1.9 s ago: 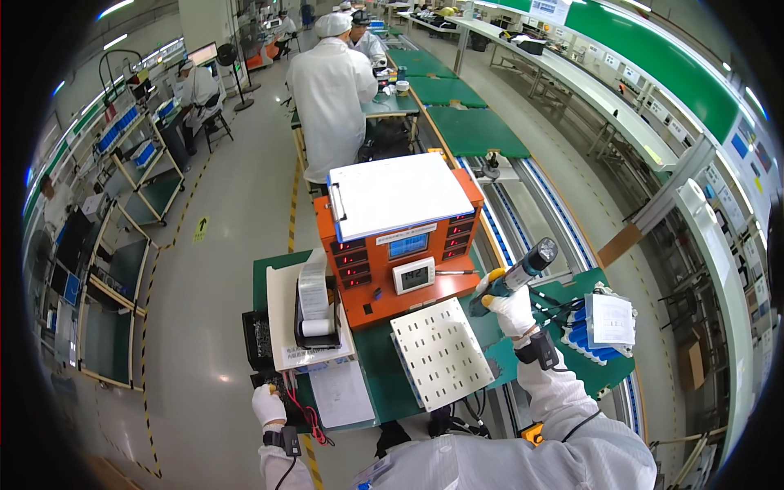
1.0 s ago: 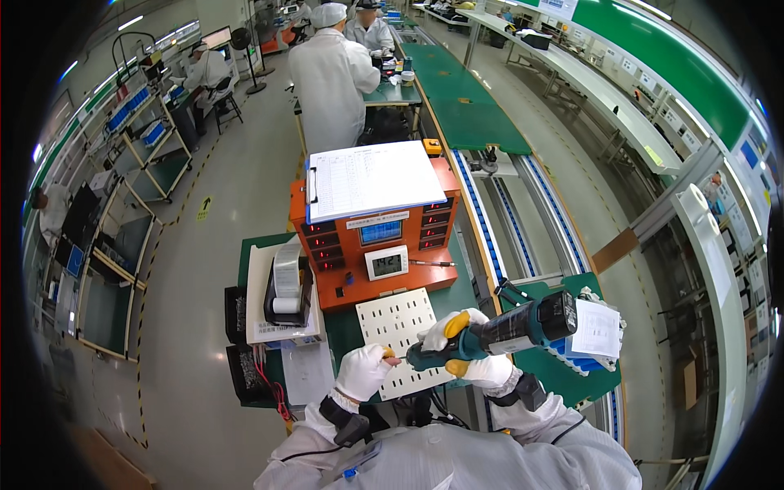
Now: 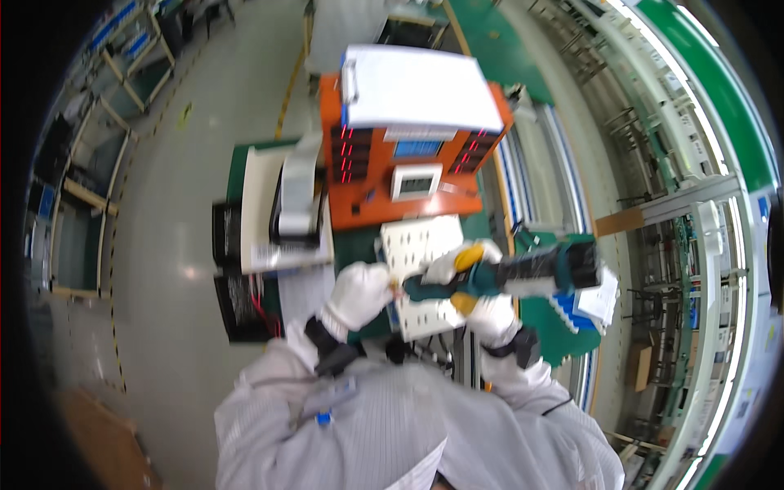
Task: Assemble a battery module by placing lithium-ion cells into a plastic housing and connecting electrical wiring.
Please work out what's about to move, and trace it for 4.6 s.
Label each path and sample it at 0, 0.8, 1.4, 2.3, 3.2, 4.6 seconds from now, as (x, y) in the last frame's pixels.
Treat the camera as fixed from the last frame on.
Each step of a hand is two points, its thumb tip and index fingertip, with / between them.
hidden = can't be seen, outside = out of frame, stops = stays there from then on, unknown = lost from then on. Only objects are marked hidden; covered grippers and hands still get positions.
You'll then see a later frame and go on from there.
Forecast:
teal cordless screwdriver: (502, 277) (455, 228) (436, 235) (448, 226) (545, 272) (591, 297)
battery module with blue cells and white slotted cover: (424, 272) (416, 285) (413, 289) (413, 289) (429, 277) (448, 280)
left hand: (395, 293)/(390, 285) (384, 281)/(375, 243) (234, 239)/(232, 240) (236, 239)/(238, 238) (379, 229)/(382, 231) (451, 222)/(447, 219)
right hand: (444, 290)/(453, 270) (407, 250)/(410, 231) (390, 256)/(391, 241) (399, 251)/(401, 230) (496, 282)/(515, 251) (558, 306)/(566, 282)

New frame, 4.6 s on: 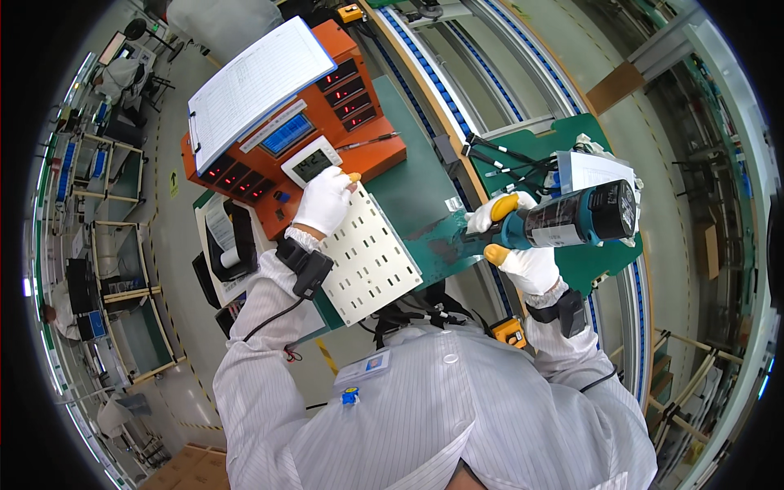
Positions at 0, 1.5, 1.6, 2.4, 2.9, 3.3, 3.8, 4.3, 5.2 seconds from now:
teal cordless screwdriver: (545, 225) (421, 120) (384, 117) (360, 118) (337, 135) (334, 124) (338, 107) (340, 105) (266, 178)
left hand: (352, 186)/(350, 183) (388, 300)/(358, 260) (391, 307)/(363, 270) (379, 299)/(361, 269) (360, 274)/(355, 271) (368, 274)/(356, 271) (370, 272)/(356, 266) (362, 291)/(347, 269) (347, 303)/(327, 267)
right hand: (482, 258)/(497, 212) (369, 177)/(366, 146) (346, 173)/(340, 143) (334, 168)/(331, 147) (326, 182)/(325, 154) (326, 179)/(322, 150) (324, 162)/(325, 140) (315, 157)/(311, 128) (262, 224)/(252, 203)

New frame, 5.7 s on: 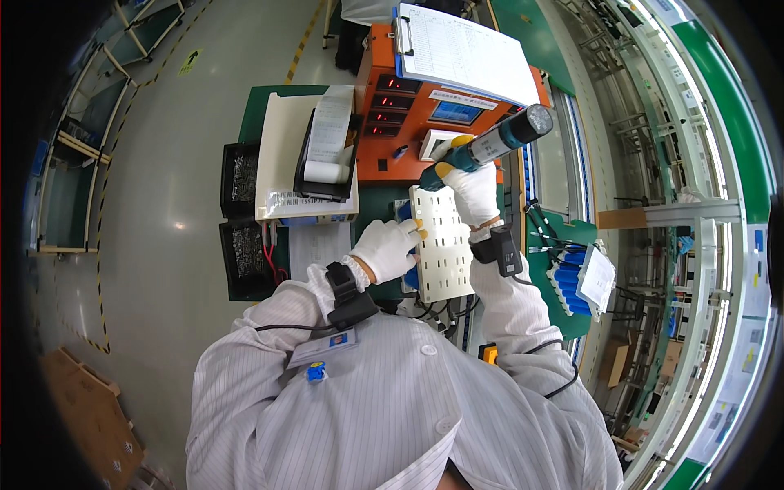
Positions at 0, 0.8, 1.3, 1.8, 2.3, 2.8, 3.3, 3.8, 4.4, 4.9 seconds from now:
teal cordless screwdriver: (488, 147) (480, 142) (506, 93) (749, 298) (696, 317) hidden hidden hidden hidden hidden
small printed label: hidden hidden hidden hidden hidden hidden hidden (328, 142) (346, 148) (349, 147)
roll of white labels with trailing strip: (328, 135) (328, 135) (328, 135) (328, 135) (328, 135) (328, 135) (320, 134) (331, 117) (341, 114) (344, 117)
left hand: (416, 257)/(418, 239) (417, 247)/(416, 233) (419, 243)/(415, 234) (406, 214)/(394, 211) (422, 208)/(416, 196) (362, 151)/(350, 139) (320, 83)/(318, 83) (324, 142)/(317, 106) (347, 151)/(354, 135) (338, 122)/(353, 134)
right hand: (437, 168)/(444, 153) (431, 156)/(447, 144) (451, 150)/(461, 138) (729, 289)/(733, 289) (690, 338)/(694, 344) (701, 335)/(703, 337) (485, 163)/(487, 149) (347, 140)/(347, 124) (361, 153)/(362, 144) (365, 167)/(367, 163)

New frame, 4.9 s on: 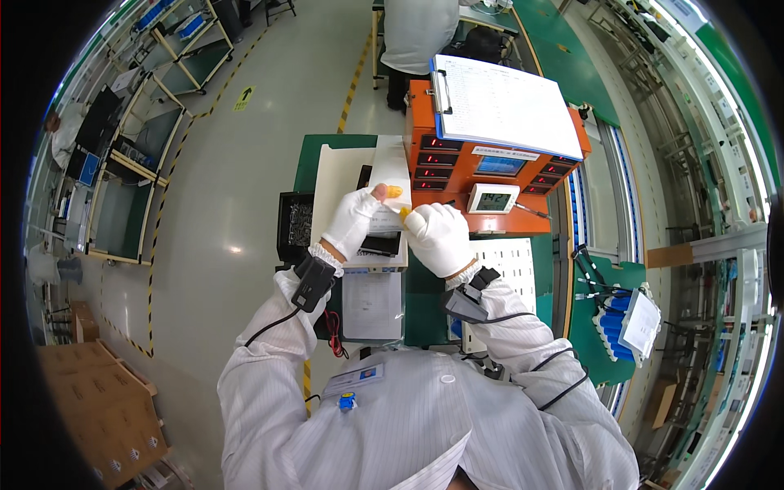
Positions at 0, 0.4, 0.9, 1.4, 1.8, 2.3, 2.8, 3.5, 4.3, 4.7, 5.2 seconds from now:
battery module with blue cells and white slotted cover: (496, 288) (496, 288) (496, 288) (496, 288) (496, 288) (496, 288) (496, 288) (496, 288) (490, 293) (491, 292) (499, 307)
small printed label: (393, 208) (412, 275) (499, 271) (504, 285) (491, 289) (484, 287) (484, 287) (487, 289) (487, 286) (486, 285) (509, 304)
roll of white labels with trailing strip: (390, 175) (374, 194) stops
left hand: (382, 186)/(398, 194) (354, 139)/(343, 129) (465, 275)/(459, 265) (483, 293)/(477, 293) (477, 293)/(469, 294) (472, 294)/(460, 294) (472, 293)/(461, 292) (462, 299)/(446, 290) (466, 340)/(447, 347) (465, 337)/(454, 346) (463, 315)/(453, 326)
right hand: (409, 226)/(411, 224) (436, 278)/(443, 279) (514, 264)/(514, 258) (516, 276)/(514, 271) (505, 278)/(502, 271) (497, 277)/(494, 270) (497, 277)/(495, 270) (507, 270)/(511, 260) (471, 274)/(474, 242) (480, 228)/(492, 216) (540, 255)/(539, 269)

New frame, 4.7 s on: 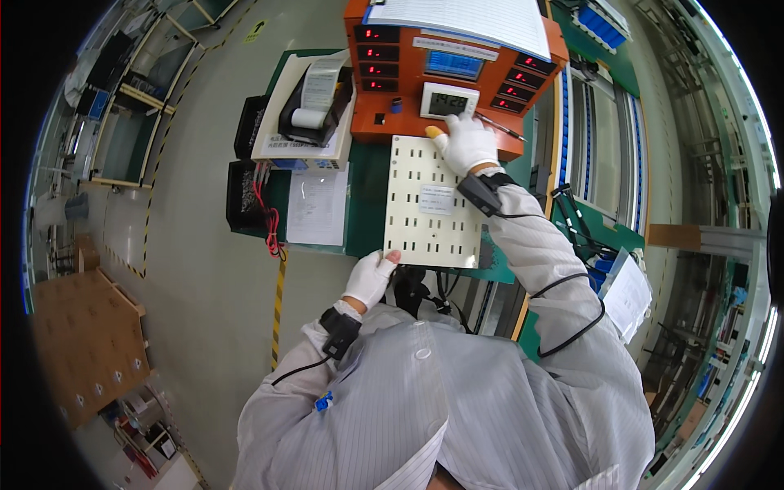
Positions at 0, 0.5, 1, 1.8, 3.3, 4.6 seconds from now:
battery module with blue cells and white slotted cover: (434, 203) (448, 228) (453, 222) (437, 218) (447, 199) (455, 226)
small printed label: (436, 200) (465, 230) (465, 221) (466, 223) (443, 198) (458, 179)
left hand: (397, 251)/(391, 264) (396, 223)/(389, 238) (398, 169)/(384, 166) (360, 263)/(373, 244) (388, 247)/(387, 231) (415, 235)/(400, 211)
right hand: (431, 132)/(451, 125) (506, 178)/(509, 199) (516, 215)/(511, 231) (504, 277)/(498, 277) (472, 242)/(490, 229) (502, 214)/(513, 208)

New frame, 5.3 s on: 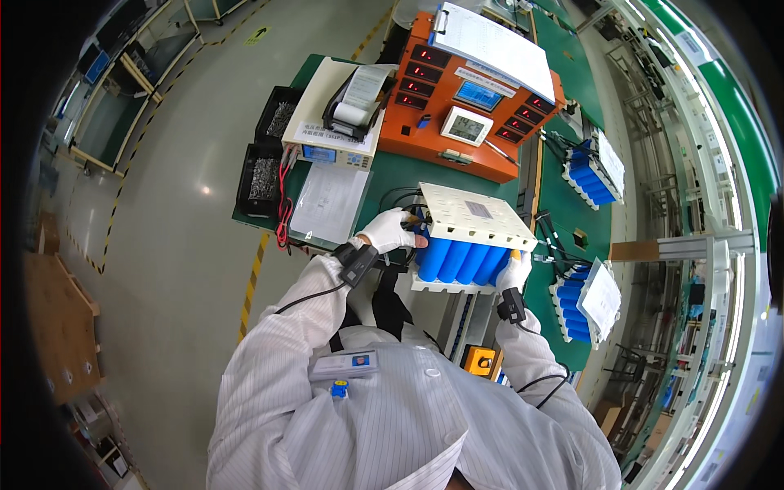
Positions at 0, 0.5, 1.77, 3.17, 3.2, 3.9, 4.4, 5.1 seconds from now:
battery module with blue cells and white slotted cover: (470, 240) (469, 239) (451, 234) (448, 228) (447, 229) (455, 229) (456, 230) (464, 222)
left hand: (427, 245)/(412, 216) (436, 246)/(413, 238) (427, 227)/(414, 226) (395, 253)/(392, 237) (394, 253)/(392, 239) (416, 200)/(418, 197) (365, 171)/(380, 191) (298, 186)/(328, 199)
right hand: (516, 245)/(520, 233) (514, 240)/(517, 228) (489, 220)/(482, 228) (481, 261)/(484, 261) (480, 262)/(484, 262) (501, 215)/(498, 228) (507, 219)/(497, 229) (545, 258)/(527, 259)

